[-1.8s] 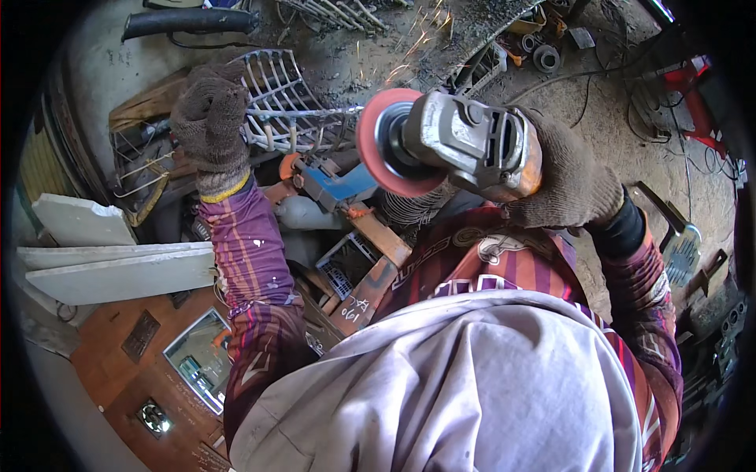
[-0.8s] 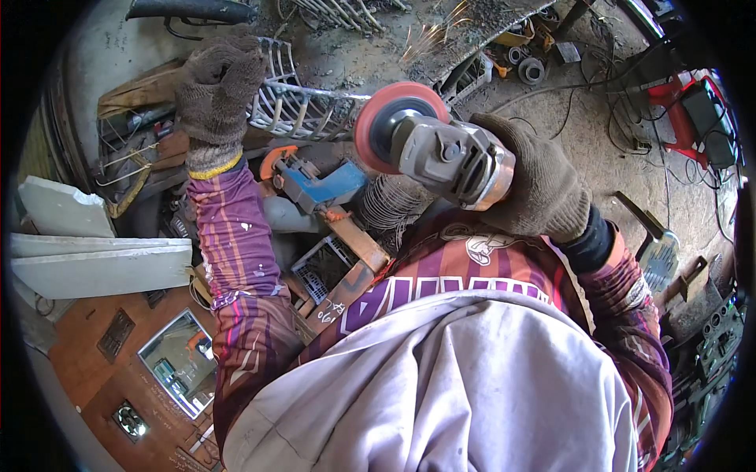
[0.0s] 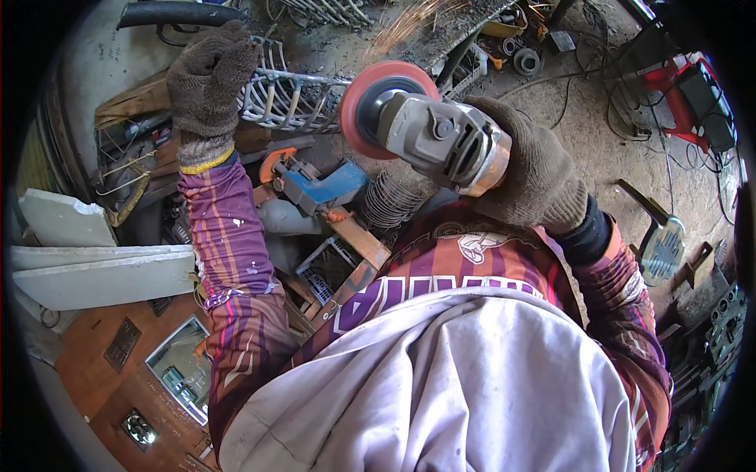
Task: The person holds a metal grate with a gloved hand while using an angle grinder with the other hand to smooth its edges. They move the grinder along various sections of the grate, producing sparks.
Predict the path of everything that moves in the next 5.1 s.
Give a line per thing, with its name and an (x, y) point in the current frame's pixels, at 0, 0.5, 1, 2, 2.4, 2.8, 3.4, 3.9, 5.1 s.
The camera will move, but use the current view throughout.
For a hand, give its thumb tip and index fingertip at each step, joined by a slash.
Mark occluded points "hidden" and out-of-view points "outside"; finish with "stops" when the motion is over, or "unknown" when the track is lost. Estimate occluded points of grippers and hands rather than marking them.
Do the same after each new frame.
angle grinder with red disc: (439, 137) (451, 130) (445, 134) (455, 133) (449, 138) (450, 136) (447, 141) (453, 150) (444, 140)
curved metal grate: (287, 93) (296, 87) (294, 89) (301, 88) (296, 89) (300, 88) (301, 89) (313, 87) (306, 82)
left hand: (248, 46)/(246, 43) (254, 41)/(251, 35) (255, 38)/(255, 28) (258, 36)/(257, 27) (256, 39)/(255, 28) (260, 37)/(258, 26) (263, 33)/(261, 24) (273, 30)/(271, 22) (277, 25)/(278, 15)
right hand: (469, 195)/(470, 102) (473, 186)/(477, 104) (471, 186)/(482, 102) (469, 191)/(484, 106) (469, 197)/(480, 110) (468, 196)/(480, 110) (466, 206)/(477, 111) (465, 212)/(481, 119) (463, 207)/(473, 109)

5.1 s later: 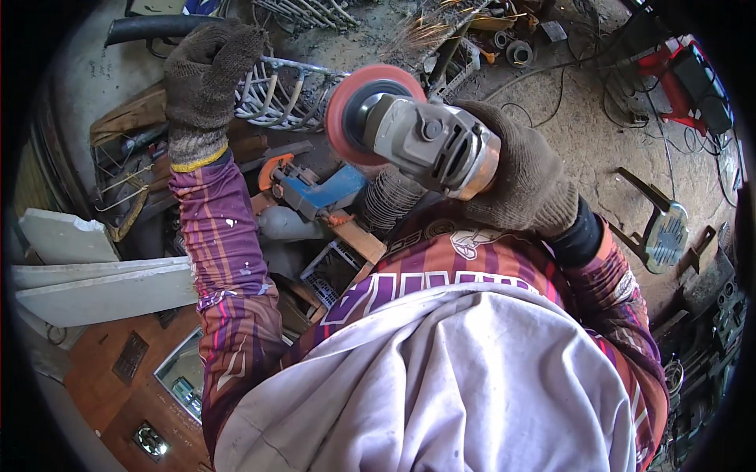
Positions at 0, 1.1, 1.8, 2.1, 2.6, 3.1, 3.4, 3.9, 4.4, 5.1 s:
angle grinder with red disc: (428, 139) (428, 129) (414, 129) (413, 150) (405, 162) (445, 135) (475, 118) (468, 127) (459, 126) (443, 120)
curved metal grate: (286, 92) (249, 128) (248, 126) (246, 127) (251, 125) (255, 129) (227, 142) (257, 121) (268, 118) (261, 107)
left hand: (251, 38)/(252, 28) (219, 117)/(210, 114) (215, 122)/(209, 122) (214, 117)/(208, 117) (217, 107)/(211, 103) (214, 124)/(208, 122) (180, 157)/(172, 152) (257, 142)/(229, 128) (258, 145)/(233, 127) (240, 118)/(226, 109)
right hand: (453, 207)/(456, 105) (495, 197)/(444, 92) (470, 201)/(427, 94) (461, 218)/(428, 104) (458, 215)/(429, 106) (491, 201)/(468, 95) (522, 203)/(488, 95) (517, 204)/(483, 100) (511, 194)/(474, 107) (493, 193)/(460, 91)

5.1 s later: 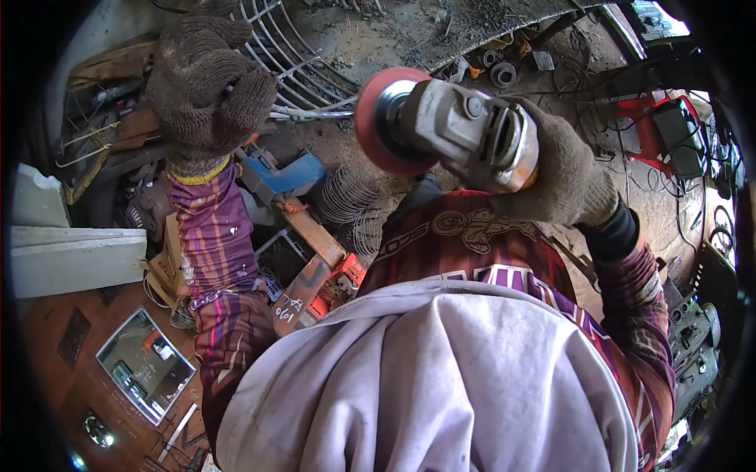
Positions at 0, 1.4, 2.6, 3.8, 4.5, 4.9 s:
angle grinder with red disc: (464, 130) (462, 112) (523, 107) (469, 139) (467, 151) (471, 143)
curved metal grate: (289, 70) (291, 75) (285, 84) (323, 84) (354, 102) (356, 109)
left hand: (263, 75)/(248, 61) (268, 92)/(254, 69) (254, 82)/(242, 74) (275, 30)/(279, 25) (296, 55)/(301, 67) (296, 63)/(302, 65)
right hand: (496, 204)/(485, 108) (510, 198)/(478, 98) (542, 192)/(531, 108) (484, 204)/(498, 124) (475, 213)/(493, 137) (478, 207)/(496, 133)

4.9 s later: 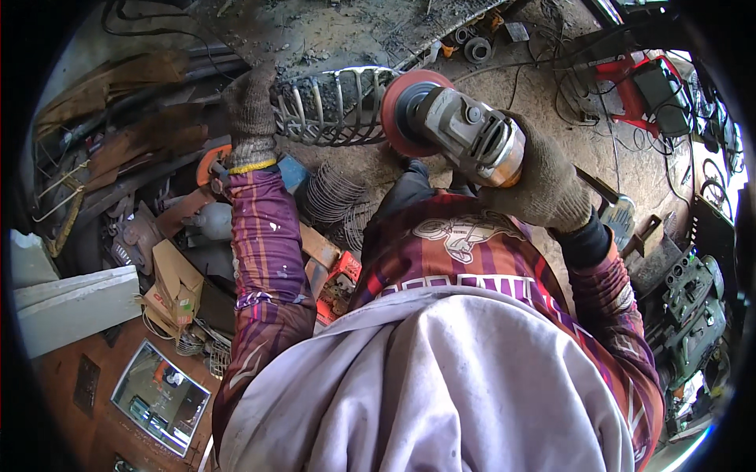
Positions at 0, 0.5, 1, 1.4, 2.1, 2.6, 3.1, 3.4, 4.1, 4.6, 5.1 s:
angle grinder with red disc: (465, 130) (468, 122) (461, 120) (460, 126) (460, 127) (470, 116) (464, 108) (458, 115) (455, 132) (489, 119) (471, 126)
left hand: (262, 66)/(268, 68) (263, 77)/(263, 72) (270, 81)/(268, 72) (270, 84)/(269, 70) (268, 81)/(267, 69) (269, 81)/(266, 71) (272, 84)/(269, 68) (270, 75)/(271, 66) (268, 71)/(271, 65) (268, 75)/(269, 67) (262, 76)/(262, 71)
right hand: (481, 197)/(491, 115) (487, 185)/(495, 102) (497, 177)/(488, 92) (495, 180)/(490, 95) (497, 192)/(482, 100) (509, 177)/(500, 92) (503, 169)/(496, 82) (498, 177)/(488, 90) (494, 190)/(486, 106) (516, 184)/(515, 104) (502, 194)/(497, 107)

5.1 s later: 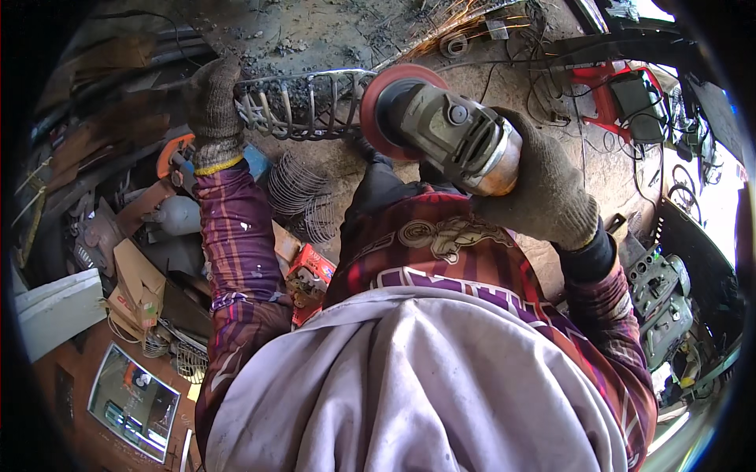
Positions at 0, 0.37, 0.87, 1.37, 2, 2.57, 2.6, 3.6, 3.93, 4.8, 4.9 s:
angle grinder with red disc: (454, 132) (444, 140) (445, 128) (450, 133) (433, 136) (462, 128) (467, 130) (429, 146) (435, 139) (459, 123) (442, 122)
right hand: (481, 203)/(483, 114) (472, 209)/(479, 119) (475, 197)/(478, 113) (476, 206)/(487, 116) (468, 210)/(466, 116) (484, 201)/(494, 115) (488, 201)/(499, 116) (461, 206)/(466, 121) (469, 203)/(472, 118) (490, 192)/(496, 105) (481, 190)/(487, 102)

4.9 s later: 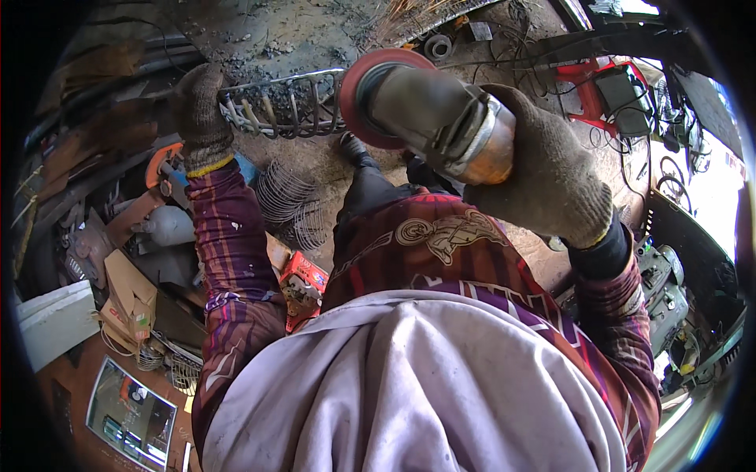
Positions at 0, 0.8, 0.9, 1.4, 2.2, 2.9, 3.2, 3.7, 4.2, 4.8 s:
angle grinder with red disc: (437, 118) (425, 142) (429, 135) (484, 133) (433, 133) (438, 125) (438, 130) (439, 132) stops
left hand: (216, 75)/(211, 67) (215, 68)/(214, 60) (215, 71)/(214, 62) (215, 70)/(215, 62) (198, 74)/(206, 68) (207, 70)/(212, 63) (204, 71)/(210, 63) (207, 69)/(211, 64) stops
right hand: (477, 184)/(480, 98) (466, 209)/(462, 120) (468, 205)/(465, 114) (499, 200)/(508, 129) (461, 204)/(466, 121) (464, 191)/(468, 114) (465, 192)/(472, 115) (465, 190)/(473, 117) (466, 190)/(476, 118) (472, 193)/(479, 117)

